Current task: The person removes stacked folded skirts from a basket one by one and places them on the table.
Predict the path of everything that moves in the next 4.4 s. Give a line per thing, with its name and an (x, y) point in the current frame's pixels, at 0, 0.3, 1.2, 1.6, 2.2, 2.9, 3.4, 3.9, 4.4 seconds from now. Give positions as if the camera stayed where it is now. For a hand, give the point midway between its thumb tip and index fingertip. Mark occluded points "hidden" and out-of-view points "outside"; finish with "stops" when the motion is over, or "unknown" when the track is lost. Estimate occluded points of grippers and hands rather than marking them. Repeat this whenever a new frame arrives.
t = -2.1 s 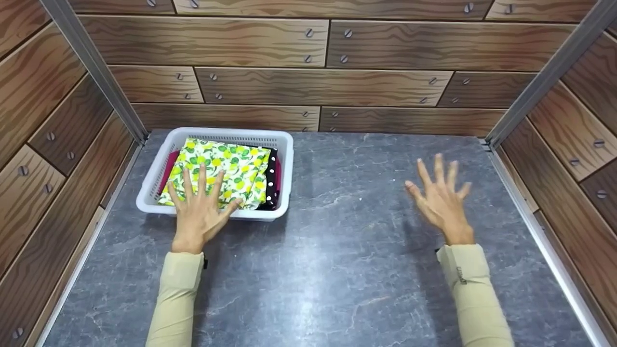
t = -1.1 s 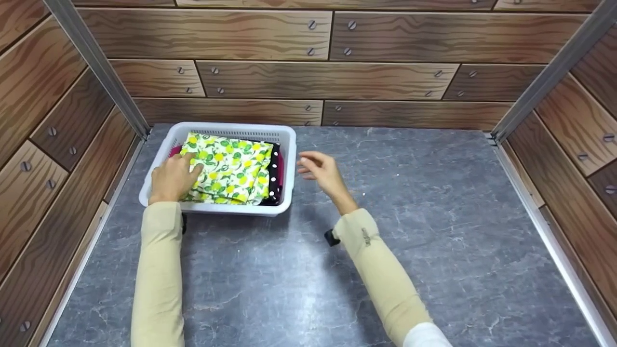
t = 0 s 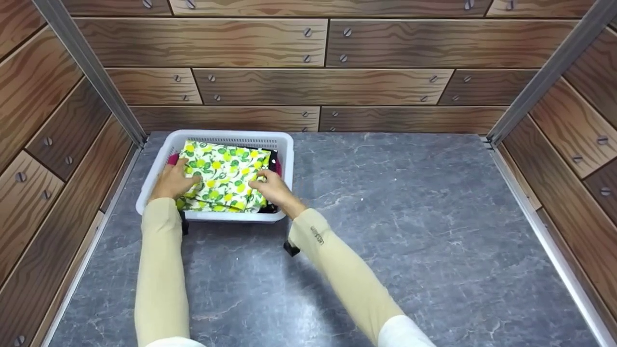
lemon-print folded skirt: (223, 176) (222, 177) (223, 177) (224, 177) (224, 177) (225, 175) (230, 169) (244, 167) (264, 167)
left hand: (206, 172) (206, 176) (196, 174) (207, 177) (213, 178) (208, 170) (213, 165) (225, 165) (241, 165)
right hand: (264, 182) (260, 185) (255, 182) (256, 185) (257, 184) (262, 176) (271, 169) (286, 168) (305, 167)

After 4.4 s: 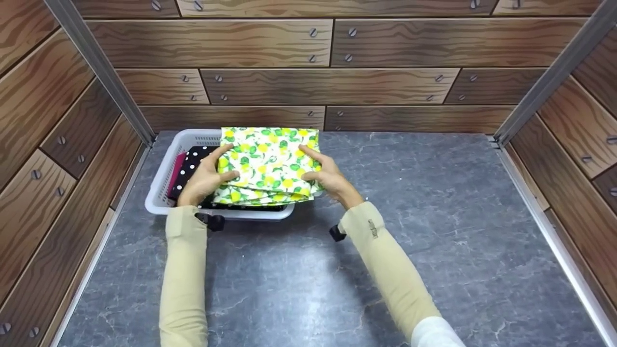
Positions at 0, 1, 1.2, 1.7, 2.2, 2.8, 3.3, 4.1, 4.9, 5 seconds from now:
lemon-print folded skirt: (269, 166) (298, 166) (306, 168) (336, 170) (355, 177) (356, 187) (346, 191) (350, 185) (352, 172) (353, 172)
left hand: (247, 164) (276, 166) (283, 168) (311, 169) (330, 176) (331, 186) (324, 191) (339, 215) (344, 199) (345, 199)
right hand: (310, 166) (339, 168) (347, 170) (374, 173) (390, 181) (389, 191) (392, 194) (382, 211) (383, 196) (383, 197)

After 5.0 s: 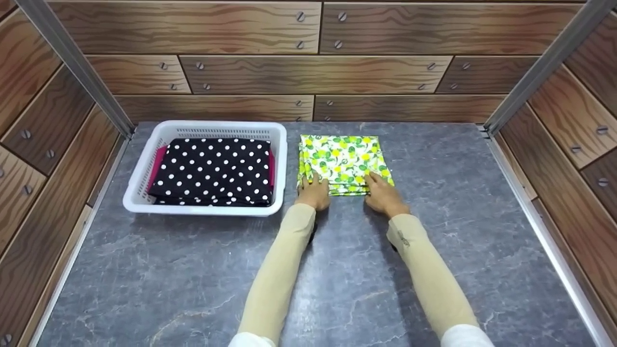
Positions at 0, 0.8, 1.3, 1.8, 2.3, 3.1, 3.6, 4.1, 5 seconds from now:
left hand: (336, 192) (328, 167) (302, 165) (277, 166) (253, 165) (215, 170) (205, 171) (198, 167) (186, 169)
right hand: (373, 189) (341, 166) (322, 160) (318, 159) (306, 157) (283, 166) (269, 172) (257, 176) (258, 181)

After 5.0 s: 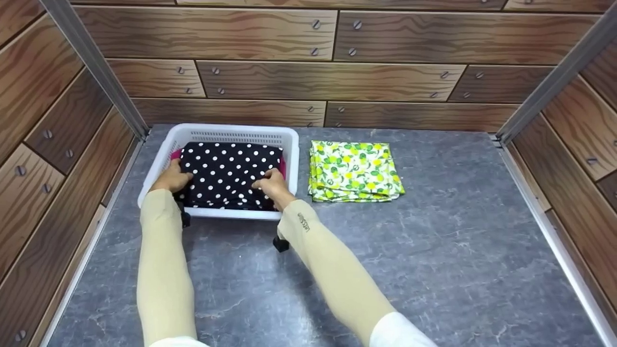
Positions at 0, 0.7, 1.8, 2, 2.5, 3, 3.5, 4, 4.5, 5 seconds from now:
black polka-dot folded skirt: (228, 175) (229, 177) (233, 176) (232, 176) (233, 166) (240, 165) (255, 163) (276, 166) (293, 167) (312, 169)
right hand: (269, 185) (267, 182) (267, 182) (269, 182) (276, 172) (286, 169) (305, 169) (326, 172) (342, 175) (359, 179)

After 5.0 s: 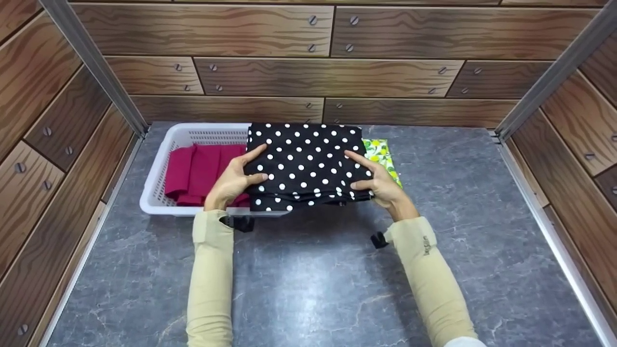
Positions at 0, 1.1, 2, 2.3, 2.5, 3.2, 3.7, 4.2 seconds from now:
black polka-dot folded skirt: (308, 165) (351, 190) (360, 223) (359, 228) (360, 225) (356, 201) stops
left hand: (277, 167) (321, 192) (334, 221) (332, 224) (331, 220) (327, 198) (344, 204) (309, 185)
right hand: (356, 175) (397, 199) (405, 230) (404, 234) (403, 231) (399, 209) (410, 191) (367, 173)

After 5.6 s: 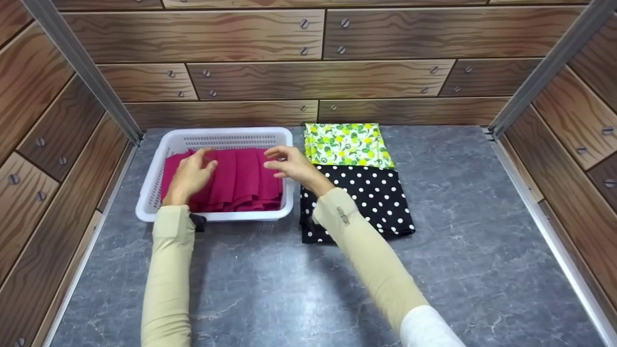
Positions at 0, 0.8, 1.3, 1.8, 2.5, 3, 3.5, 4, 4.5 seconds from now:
left hand: (227, 160) (208, 165) (203, 169) (199, 172) (198, 183) (202, 181) (211, 177) (212, 169) (212, 168)
right hand: (276, 165) (268, 164) (266, 172) (267, 178) (264, 186) (264, 181) (265, 182) (263, 179) (260, 178)

